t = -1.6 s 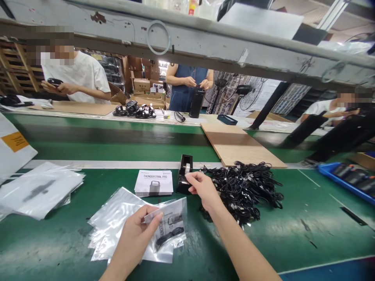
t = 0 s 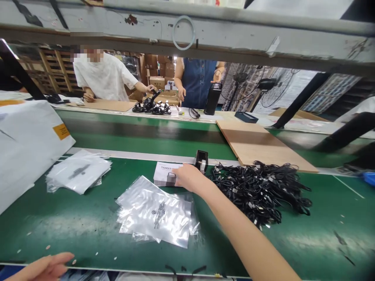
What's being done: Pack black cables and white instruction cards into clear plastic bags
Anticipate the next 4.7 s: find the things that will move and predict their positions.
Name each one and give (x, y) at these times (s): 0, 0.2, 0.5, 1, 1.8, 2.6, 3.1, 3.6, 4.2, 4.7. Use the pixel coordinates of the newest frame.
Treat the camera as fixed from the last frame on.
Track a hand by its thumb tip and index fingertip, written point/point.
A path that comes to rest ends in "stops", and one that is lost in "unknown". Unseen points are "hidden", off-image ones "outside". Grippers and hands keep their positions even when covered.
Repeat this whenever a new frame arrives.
clear plastic bag: (159, 215) (159, 215) (159, 215) (161, 208) (158, 209) (161, 211) (166, 206) (163, 206) (161, 207) (163, 211)
white instruction card: (167, 173) (168, 173) (165, 202) (216, 224) (205, 219) (196, 234) (172, 212) (168, 206) (166, 208) (167, 210)
coiled black cable: hidden hidden hidden hidden hidden hidden hidden hidden (191, 226) (183, 214)
right hand: (177, 185)/(174, 178) (177, 178)/(176, 180) (178, 204)/(174, 189) (226, 219)/(222, 218) (216, 218)/(211, 218) (205, 232)/(204, 236) (188, 219)/(187, 222) (230, 181)/(223, 181) (194, 227)/(192, 230) (174, 222)/(171, 209)

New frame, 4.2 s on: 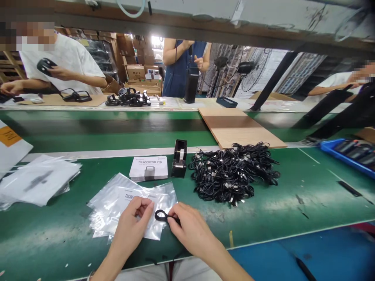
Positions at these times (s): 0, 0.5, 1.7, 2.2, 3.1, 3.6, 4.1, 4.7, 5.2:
clear plastic bag: (135, 205) (134, 209) (144, 222) (140, 216) (153, 216) (159, 213) (156, 209) (140, 220) hidden
white instruction card: (139, 205) (136, 208) (141, 224) (137, 220) (151, 217) (157, 214) (154, 211) (138, 221) hidden
coiled black cable: (168, 217) (155, 208) (140, 232) (136, 228) (145, 227) (151, 222) (150, 220) (131, 232) hidden
left hand: (153, 204)/(153, 209) (146, 198)/(146, 203) (133, 201)/(137, 204) (122, 192)/(124, 196) (125, 190)/(140, 184) (147, 197)/(148, 203) (144, 197)/(146, 201) (119, 213)/(120, 218) unknown
right hand: (171, 218)/(169, 221) (144, 219)/(142, 206) (163, 217)/(170, 216) (154, 211)/(156, 189) (173, 197)/(162, 203) (178, 158)/(180, 165) (174, 177)/(176, 184) (157, 206)/(167, 205) (164, 175)/(167, 164)

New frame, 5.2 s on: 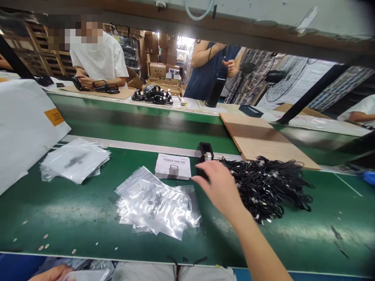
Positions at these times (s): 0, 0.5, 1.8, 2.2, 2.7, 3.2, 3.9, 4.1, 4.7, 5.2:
clear plastic bag: (157, 205) (157, 205) (160, 204) (159, 203) (161, 204) (163, 205) (163, 204) (164, 201) (167, 205) (165, 207)
white instruction card: (173, 165) (171, 167) (210, 201) (217, 212) (215, 216) (210, 230) (194, 220) (171, 204) (167, 206) (167, 208)
right hand: (194, 177)/(197, 166) (175, 174)/(172, 177) (222, 204)/(216, 202) (231, 217)/(224, 216) (228, 222)/(221, 219) (221, 233)/(219, 238) (208, 222)/(210, 227) (187, 218)/(187, 222) (225, 165)/(222, 166) (202, 224)/(200, 223)

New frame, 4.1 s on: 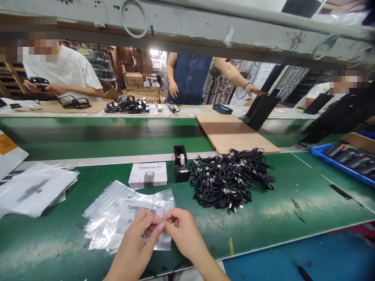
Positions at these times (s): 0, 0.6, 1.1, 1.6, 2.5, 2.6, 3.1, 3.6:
clear plastic bag: (136, 214) (139, 217) (138, 219) (140, 218) (152, 249) (160, 240) (153, 230) (161, 226)
white instruction card: (142, 215) (139, 218) (139, 220) (142, 220) (156, 251) (161, 247) (155, 232) (163, 228)
coiled black cable: hidden hidden (173, 218) (171, 225) (138, 244) (145, 245) (142, 241) (154, 236)
left hand: (162, 224)/(163, 231) (160, 223)/(160, 233) (160, 223)/(160, 228) (161, 224)/(162, 231) (141, 216)/(149, 204) (144, 209)/(148, 216) (149, 211)/(154, 209) (154, 205)/(157, 214)
right hand: (162, 226)/(162, 229) (198, 165)/(195, 165) (177, 228)/(175, 227) (178, 227)/(177, 226) (147, 231)/(156, 226) (160, 237)/(170, 232) (170, 206)/(163, 209) (185, 187)/(176, 182)

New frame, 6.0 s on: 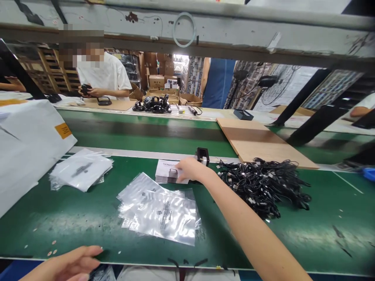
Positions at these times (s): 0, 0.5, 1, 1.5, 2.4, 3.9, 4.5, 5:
clear plastic bag: (164, 215) (164, 215) (164, 215) (164, 215) (172, 207) (162, 202) (165, 202) (163, 206)
white instruction card: (169, 171) (169, 170) (170, 170) (197, 210) (217, 222) (191, 213) (163, 206) (156, 206)
right hand: (179, 181)/(180, 174) (175, 177)/(179, 176) (181, 179)/(178, 179) (211, 206)/(205, 199) (227, 226)/(221, 222) (206, 216)/(208, 221) (189, 211)/(188, 215) (220, 174)/(218, 177)

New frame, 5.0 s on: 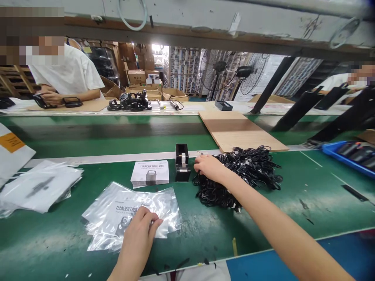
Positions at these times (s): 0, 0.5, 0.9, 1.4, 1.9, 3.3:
clear plastic bag: (134, 216) (133, 217) (128, 220) (57, 261) (106, 271) (152, 215)
white instruction card: (130, 216) (134, 219) (135, 219) (116, 230) (148, 245) (161, 218)
coiled black cable: hidden (168, 217) (161, 217) (153, 229) (139, 248) (155, 225)
left hand: (159, 219)/(159, 223) (155, 218)/(156, 222) (154, 222)/(155, 223) (96, 199)/(110, 189) (132, 211)/(140, 217) (152, 198)/(155, 200)
right hand: (199, 170)/(197, 172) (175, 221)/(174, 219) (166, 221)/(159, 217) (105, 218)/(114, 222) (158, 229)/(162, 227) (187, 179)/(180, 173)

